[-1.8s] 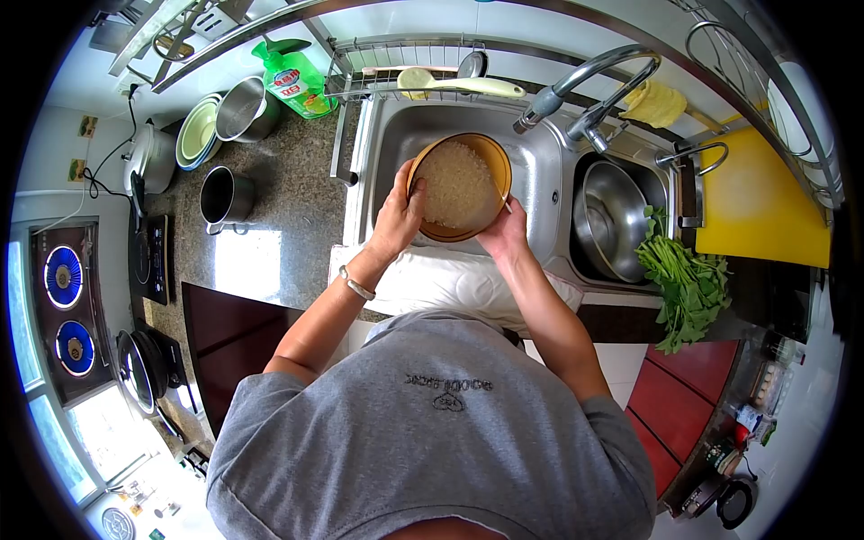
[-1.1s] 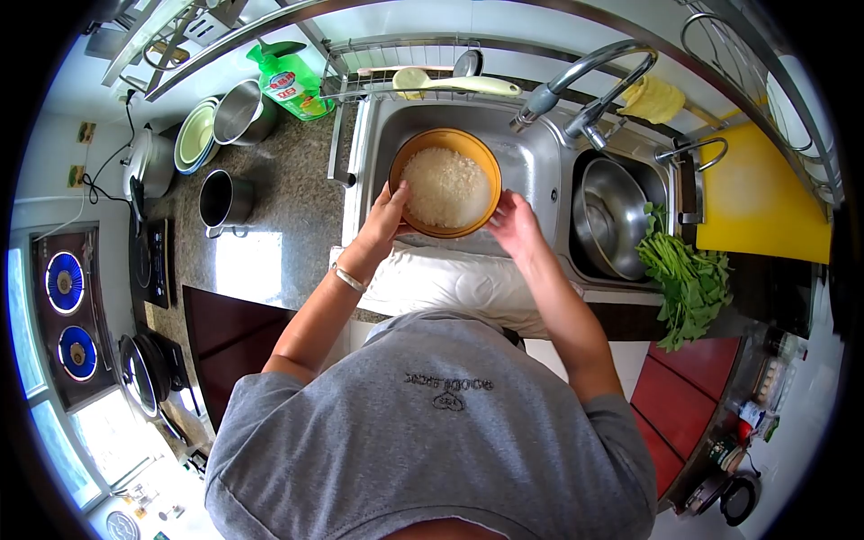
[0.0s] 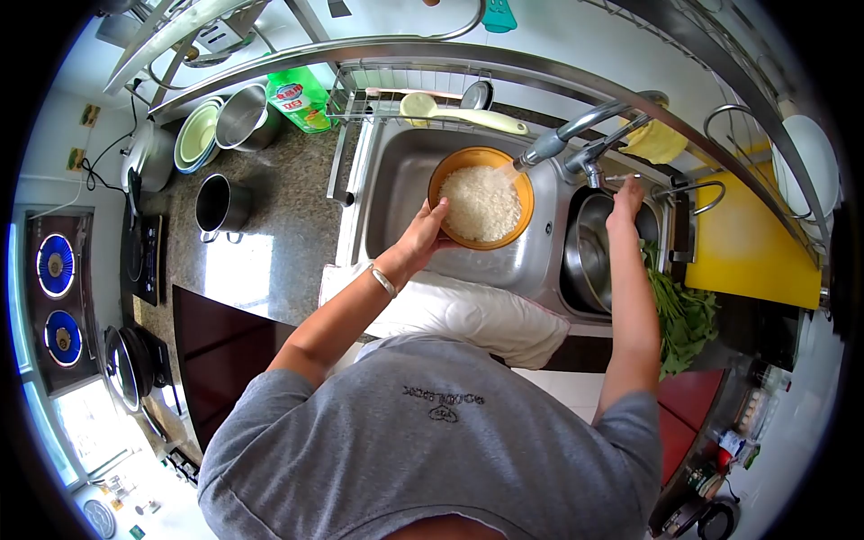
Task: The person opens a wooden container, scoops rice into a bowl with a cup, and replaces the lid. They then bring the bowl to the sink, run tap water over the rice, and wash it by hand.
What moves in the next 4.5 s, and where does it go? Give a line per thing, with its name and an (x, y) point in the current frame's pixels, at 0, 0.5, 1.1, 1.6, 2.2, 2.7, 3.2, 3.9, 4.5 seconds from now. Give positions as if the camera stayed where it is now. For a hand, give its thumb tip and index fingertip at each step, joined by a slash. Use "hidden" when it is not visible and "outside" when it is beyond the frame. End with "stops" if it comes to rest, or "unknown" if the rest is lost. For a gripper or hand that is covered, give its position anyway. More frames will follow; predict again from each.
orange bowl of rice: (481, 198) (491, 204) (494, 206) (492, 208) (489, 212) (489, 213) (488, 211) (498, 213) (497, 211)
left hand: (446, 198)/(451, 197) (458, 203)/(468, 208) (458, 202)/(469, 211) (457, 205)/(468, 214) (457, 210)/(465, 212) (456, 207)/(467, 215) (457, 215)/(465, 213) stops
right hand: (630, 174)/(627, 179) (504, 215)/(506, 208) (493, 217)/(476, 212) (499, 227)/(483, 225) (511, 219)/(498, 216) (500, 224)/(495, 215) (528, 216)/(512, 202) (501, 228)/(484, 197) (502, 234)/(489, 192)

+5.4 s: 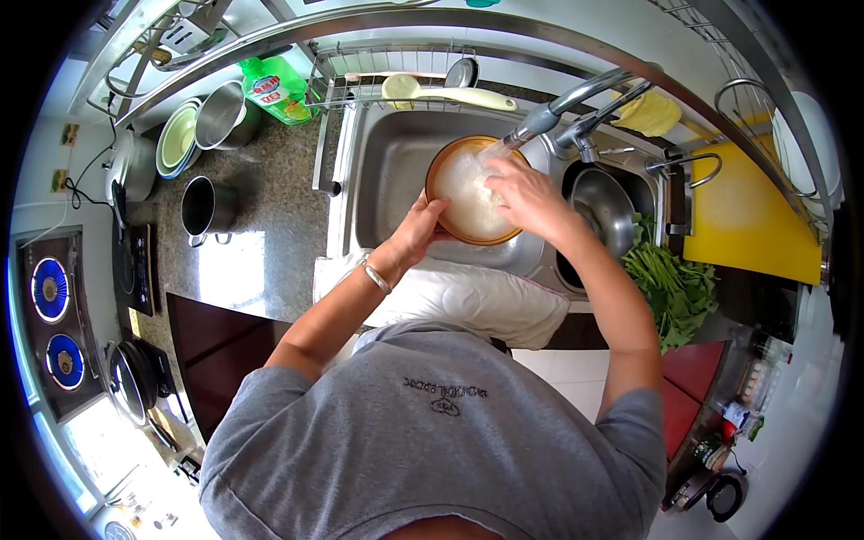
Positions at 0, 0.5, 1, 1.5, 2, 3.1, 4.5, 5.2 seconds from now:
orange bowl of rice: (481, 190) (478, 189) (486, 179) (475, 183) (473, 193) (471, 209) (455, 209) (454, 211)
left hand: (447, 198)/(455, 193) (446, 202)/(453, 194) (454, 191)/(462, 185) (442, 193)/(450, 190) (439, 194)/(450, 200) (432, 209)/(444, 211) (421, 217)/(430, 214) (419, 218)/(420, 206)
right hand: (502, 206)/(488, 186) (488, 203)/(478, 171) (497, 144)/(485, 136) (601, 152)/(616, 148) (553, 174)/(586, 142) (480, 240)/(470, 186) (530, 213)/(517, 204) (495, 223)/(490, 220)

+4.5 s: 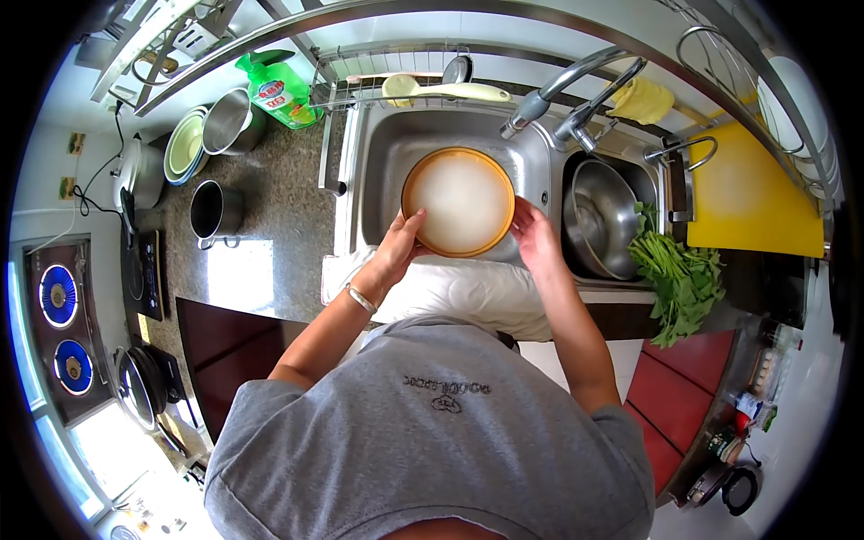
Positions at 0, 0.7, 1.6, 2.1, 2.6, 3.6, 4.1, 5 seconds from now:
left hand: (424, 209)/(433, 207) (422, 210)/(423, 200) (423, 204)/(422, 192) (421, 201)/(418, 188) (419, 197)/(418, 186) (422, 193)/(414, 171) stops
right hand: (531, 203)/(518, 196) (498, 215)/(492, 212) (497, 211)/(495, 212) (495, 207)/(485, 202) (495, 205)/(482, 199) (493, 202)/(479, 194) stops

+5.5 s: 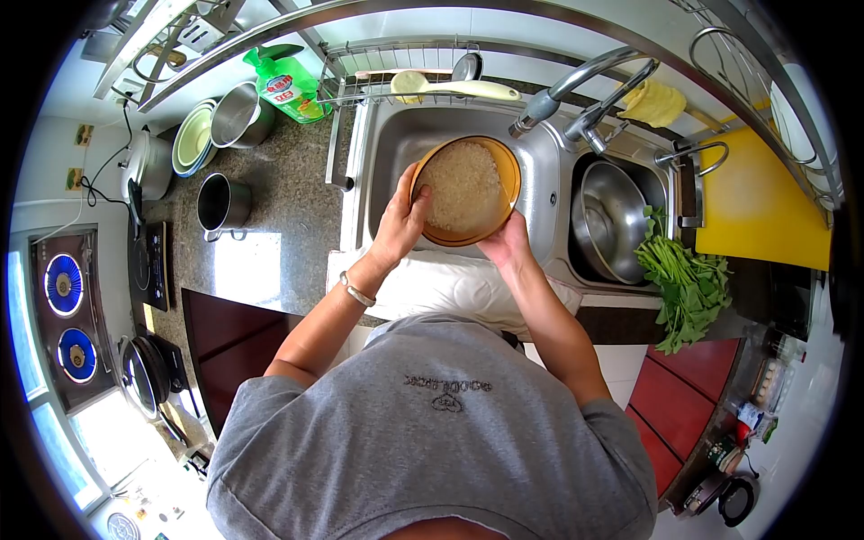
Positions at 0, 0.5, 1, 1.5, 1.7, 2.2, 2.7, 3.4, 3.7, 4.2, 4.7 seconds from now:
orange bowl of rice: (466, 190) (456, 189) (475, 175) (476, 167) (472, 164) (470, 166) (483, 172) (481, 156) (474, 165) (488, 169) (490, 176)
left hand: (426, 189)/(415, 165) (420, 190)/(427, 188) (439, 179)/(449, 183) (444, 172)/(451, 174) (441, 173)/(447, 176) (445, 187)/(446, 178) (455, 202)/(457, 195) (410, 219)/(421, 218) (410, 213)/(423, 215) (423, 215)/(433, 217) (425, 312)/(441, 279)

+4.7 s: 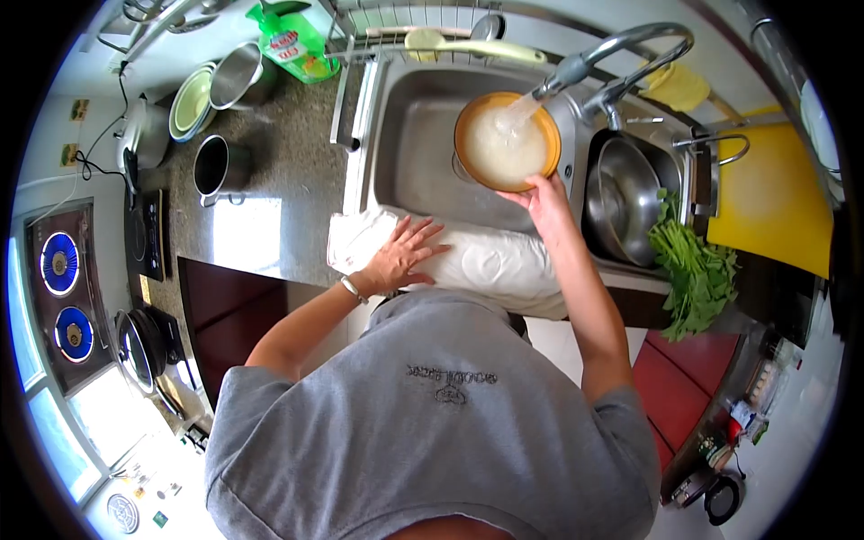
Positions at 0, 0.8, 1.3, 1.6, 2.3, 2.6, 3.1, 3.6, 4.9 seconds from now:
orange bowl of rice: (506, 142) (506, 149) (504, 144) (507, 144) (502, 135) (496, 140) (476, 152) (477, 168) (464, 164)
left hand: (431, 281)/(450, 247) (495, 303)/(520, 286) (533, 300)/(545, 280) (481, 196)/(484, 183) (466, 154)/(467, 134) (458, 160)/(459, 139) (439, 177)/(439, 151) (437, 192)/(432, 161) (427, 191)/(424, 160)
right hand: (527, 177)/(527, 155) (529, 182)/(530, 162) (530, 178)/(526, 158) (532, 179)/(532, 158) (645, 108)/(651, 110) (626, 106)/(648, 107) (515, 179)/(509, 140) (504, 205)/(481, 204) (543, 193)/(537, 176)

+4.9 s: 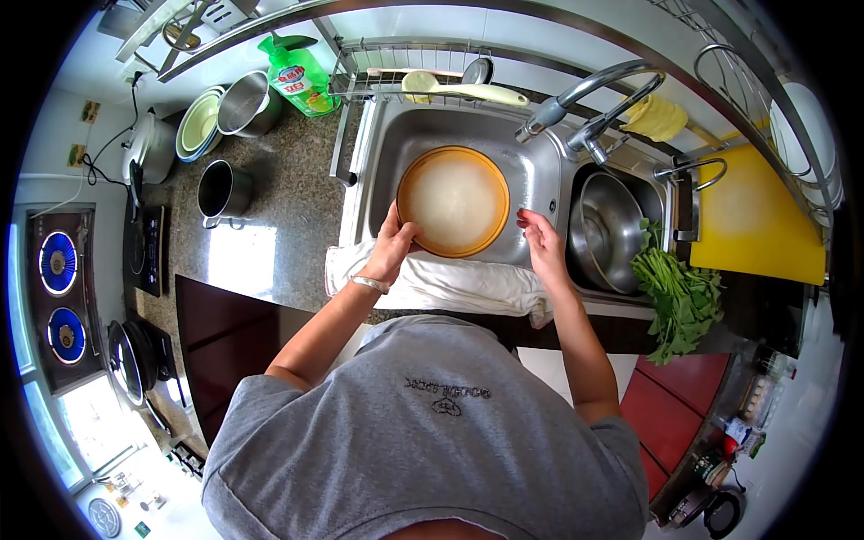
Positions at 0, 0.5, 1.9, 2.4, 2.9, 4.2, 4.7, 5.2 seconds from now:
orange bowl of rice: (452, 201) (454, 201) (415, 236) (326, 257) (283, 236) (277, 224) stops
left hand: (418, 226)/(416, 196) (418, 224)/(409, 191) (382, 269)/(380, 241) (304, 286)/(296, 259) (256, 249)/(265, 235) (248, 269)/(262, 258) (253, 241)/(267, 232) (254, 241)/(265, 231)
right hand: (526, 227)/(521, 211) (528, 227)/(524, 212) (466, 248)/(464, 211) (367, 257)/(358, 227) (309, 243)/(311, 219) (382, 219)/(376, 214) (456, 232)/(450, 230) (484, 243)/(490, 236)

